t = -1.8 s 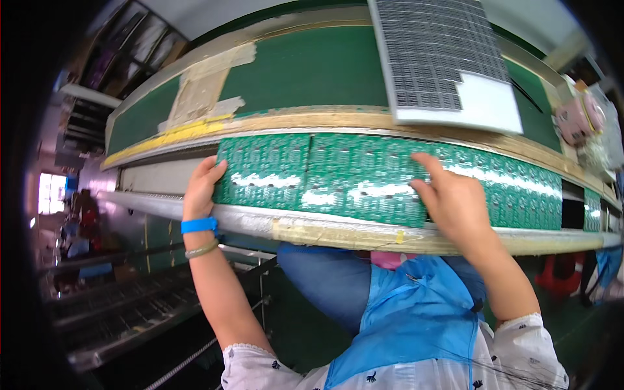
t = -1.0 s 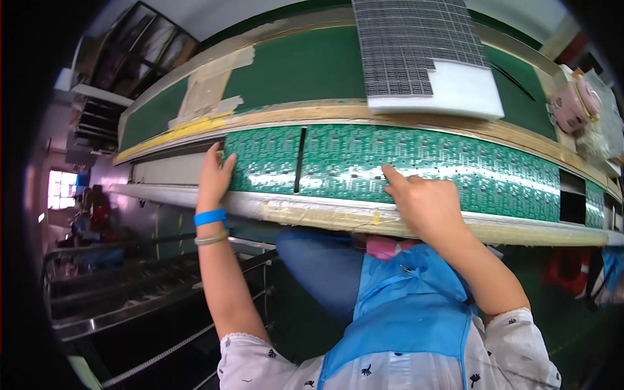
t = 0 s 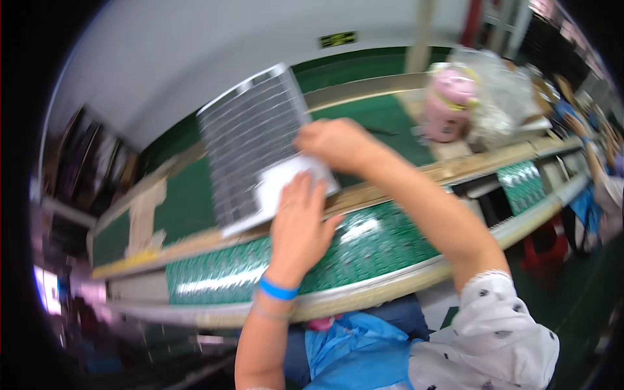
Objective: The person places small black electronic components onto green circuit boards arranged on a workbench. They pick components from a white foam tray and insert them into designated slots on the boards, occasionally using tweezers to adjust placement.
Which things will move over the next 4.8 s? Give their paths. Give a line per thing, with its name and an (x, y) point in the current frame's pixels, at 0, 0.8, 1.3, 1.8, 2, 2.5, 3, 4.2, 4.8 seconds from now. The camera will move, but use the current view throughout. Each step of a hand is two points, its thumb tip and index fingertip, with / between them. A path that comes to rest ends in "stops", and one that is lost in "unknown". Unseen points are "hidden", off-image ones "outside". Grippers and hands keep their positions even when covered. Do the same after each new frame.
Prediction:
small black seven-segment display: hidden hidden hidden (388, 206) (408, 201) (451, 188) (456, 190) (450, 201) (452, 202)
small black seven-segment display: hidden hidden (360, 198) (368, 210) (382, 218) (418, 239) hidden hidden hidden
left hand: (335, 216)/(321, 180) (276, 179)/(291, 165) (350, 186)/(362, 179) (367, 199)/(371, 187) (371, 207)/(378, 195) (411, 245)/(419, 235) stops
right hand: (314, 153)/(307, 148) (306, 168)/(307, 157) (371, 205)/(368, 192) (383, 216)/(380, 203) (398, 208)/(396, 195) (452, 196)/(452, 182) (458, 198)/(455, 184) (454, 208)/(452, 199) (457, 211)/(455, 199)

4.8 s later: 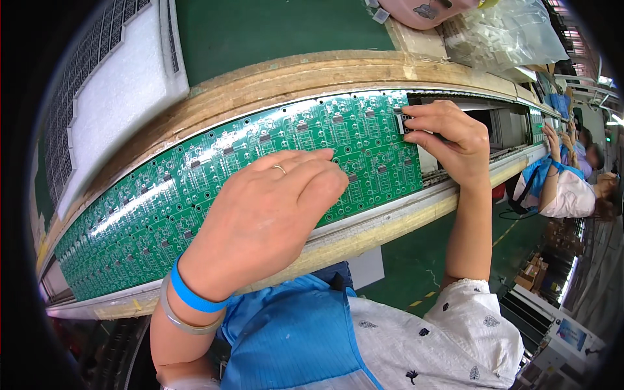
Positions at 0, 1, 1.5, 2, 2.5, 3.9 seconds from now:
left hand: (320, 199)/(335, 182) (318, 202)/(331, 183) (321, 199)/(331, 181) (315, 198)/(330, 180) (334, 203)/(332, 145) (337, 229)/(339, 216)
right hand: (406, 137)/(408, 120) (407, 134)/(409, 120) (407, 133)/(410, 119) (408, 142)/(405, 125) (333, 225)/(337, 196) (419, 182)/(421, 169)

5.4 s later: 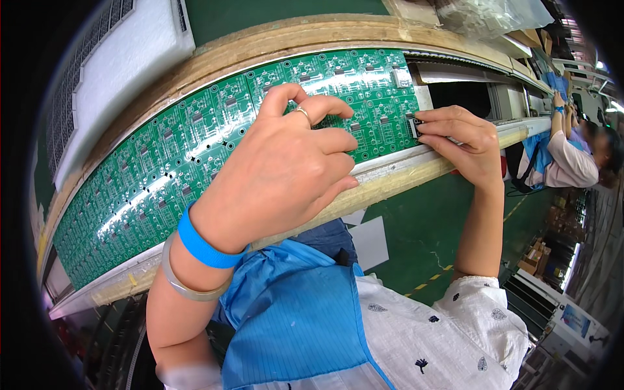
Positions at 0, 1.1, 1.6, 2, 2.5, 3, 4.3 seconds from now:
small black seven-segment display: hidden hidden outside outside (263, 19) (389, 62) (378, 80)
left hand: (344, 181)/(341, 170) (345, 163)/(339, 150) (147, 46)/(141, 39) (148, 43)/(144, 35) (235, 19)/(269, 2) (314, 89)/(315, 85) (305, 126)/(300, 122)
right hand: (425, 139)/(422, 127) (396, 75)/(393, 59) outside unknown

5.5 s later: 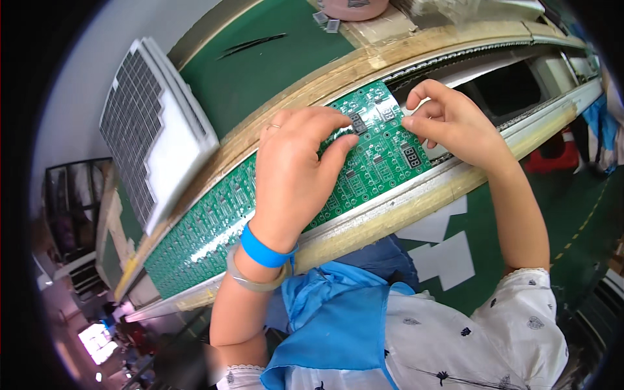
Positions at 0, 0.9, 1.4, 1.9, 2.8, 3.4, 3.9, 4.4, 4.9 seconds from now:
small black seven-segment display: hidden hidden hidden hidden (174, 103) (152, 105) (304, 231) (404, 182) (395, 165)
left hand: (345, 141)/(342, 124) (338, 147)/(351, 127) (336, 146)/(351, 128) (348, 155)/(355, 126) (219, 159)/(190, 139) (219, 151)/(186, 138) (298, 234)/(309, 213) (364, 247)/(359, 225) (367, 239)/(357, 217)
right hand: (406, 126)/(408, 113) (416, 128)/(415, 109) (414, 131)/(412, 112) (412, 127)/(413, 123) (180, 108)/(170, 101) (160, 102)/(151, 98) (320, 244)/(302, 240) (414, 193)/(406, 179) (413, 173)/(400, 164)

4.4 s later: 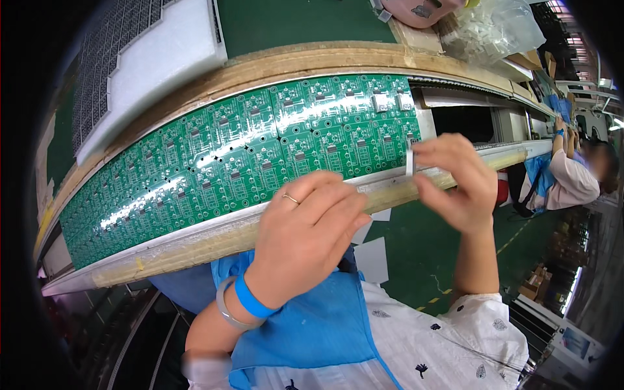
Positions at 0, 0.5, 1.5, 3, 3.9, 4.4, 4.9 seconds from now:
small black seven-segment display: (410, 163) (391, 149) (390, 150) (390, 149) (399, 150) (393, 151) (392, 149)
left hand: (358, 219)/(360, 194) (350, 213)/(351, 188) (332, 207)/(332, 185) (344, 208)/(348, 187) (369, 168)/(382, 146) (359, 169)/(375, 149) (356, 168)/(378, 150)
right hand: (412, 175)/(419, 159) (403, 161)/(399, 149) (383, 167)/(385, 160) (404, 160)/(400, 149) (420, 137)/(418, 110) (417, 146)/(418, 121) (413, 150)/(415, 127)

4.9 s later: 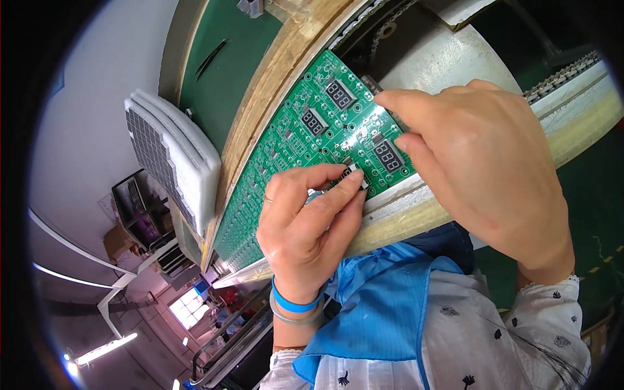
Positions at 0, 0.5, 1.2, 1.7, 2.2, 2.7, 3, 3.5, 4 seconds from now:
small black seven-segment display: hidden hidden hidden (176, 119) (162, 138) (266, 244) (317, 278) (316, 123) (317, 124)
left hand: (351, 196)/(354, 173) (356, 192)/(361, 168) (249, 212)/(238, 208) (238, 163)/(200, 154) (232, 165)/(199, 158) (255, 236)/(258, 209) (313, 275)/(309, 239) (357, 247)/(326, 220) (354, 245)/(327, 222)
right hand: (418, 142)/(397, 108) (421, 138)/(398, 103) (253, 119)/(252, 101) (182, 121)/(168, 116) (167, 135)/(156, 137) (277, 252)/(255, 252) (329, 287)/(303, 282) (337, 126)/(312, 121) (334, 127)/(314, 121)

